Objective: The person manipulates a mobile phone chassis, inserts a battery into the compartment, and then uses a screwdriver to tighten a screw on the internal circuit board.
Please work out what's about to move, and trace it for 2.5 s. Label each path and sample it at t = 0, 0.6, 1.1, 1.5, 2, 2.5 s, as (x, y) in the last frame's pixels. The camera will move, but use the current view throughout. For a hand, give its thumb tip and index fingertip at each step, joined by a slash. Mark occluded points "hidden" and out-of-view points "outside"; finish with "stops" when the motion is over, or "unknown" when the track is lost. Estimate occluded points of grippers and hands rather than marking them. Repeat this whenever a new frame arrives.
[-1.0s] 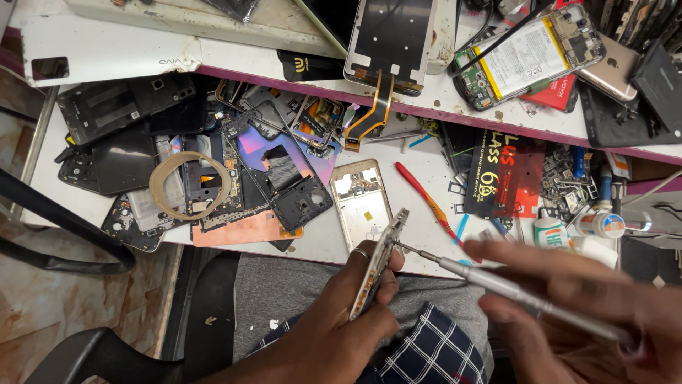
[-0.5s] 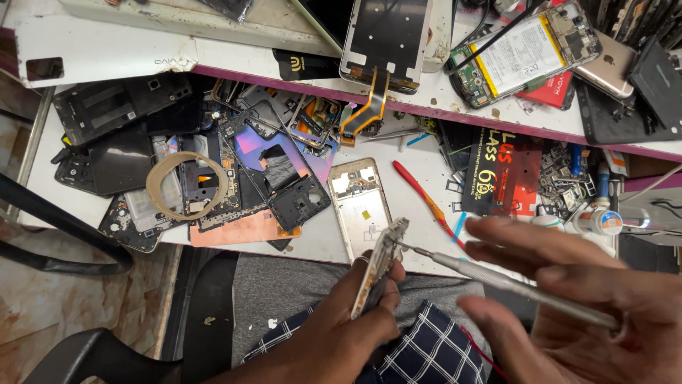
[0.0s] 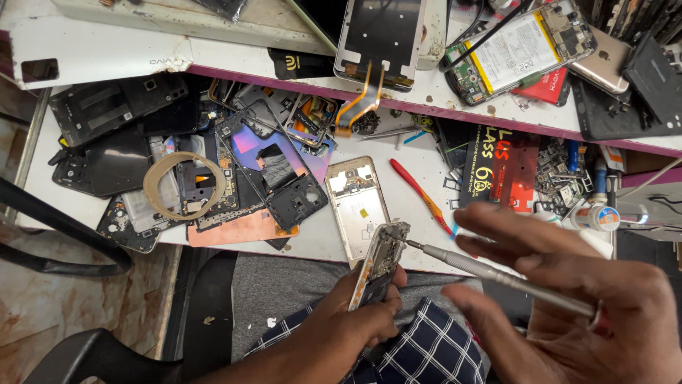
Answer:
white smartphone with exposed circuit board: (374, 277) (364, 290) (364, 291) (380, 265) (349, 258) (337, 264)
silver screwdriver with red cap: (505, 279) (490, 261) (493, 265) (532, 245) (487, 296) (489, 298)
left hand: (392, 308)/(402, 285) (381, 314)/(397, 286) (380, 310)/(397, 284) (378, 301)/(375, 250) (344, 292)/(338, 208) (338, 287)/(333, 208)
right hand: (464, 275)/(525, 258) (455, 253)/(503, 250) (459, 251)/(505, 249) (563, 214)/(581, 216) (451, 243)/(441, 267) (448, 252)/(448, 274)

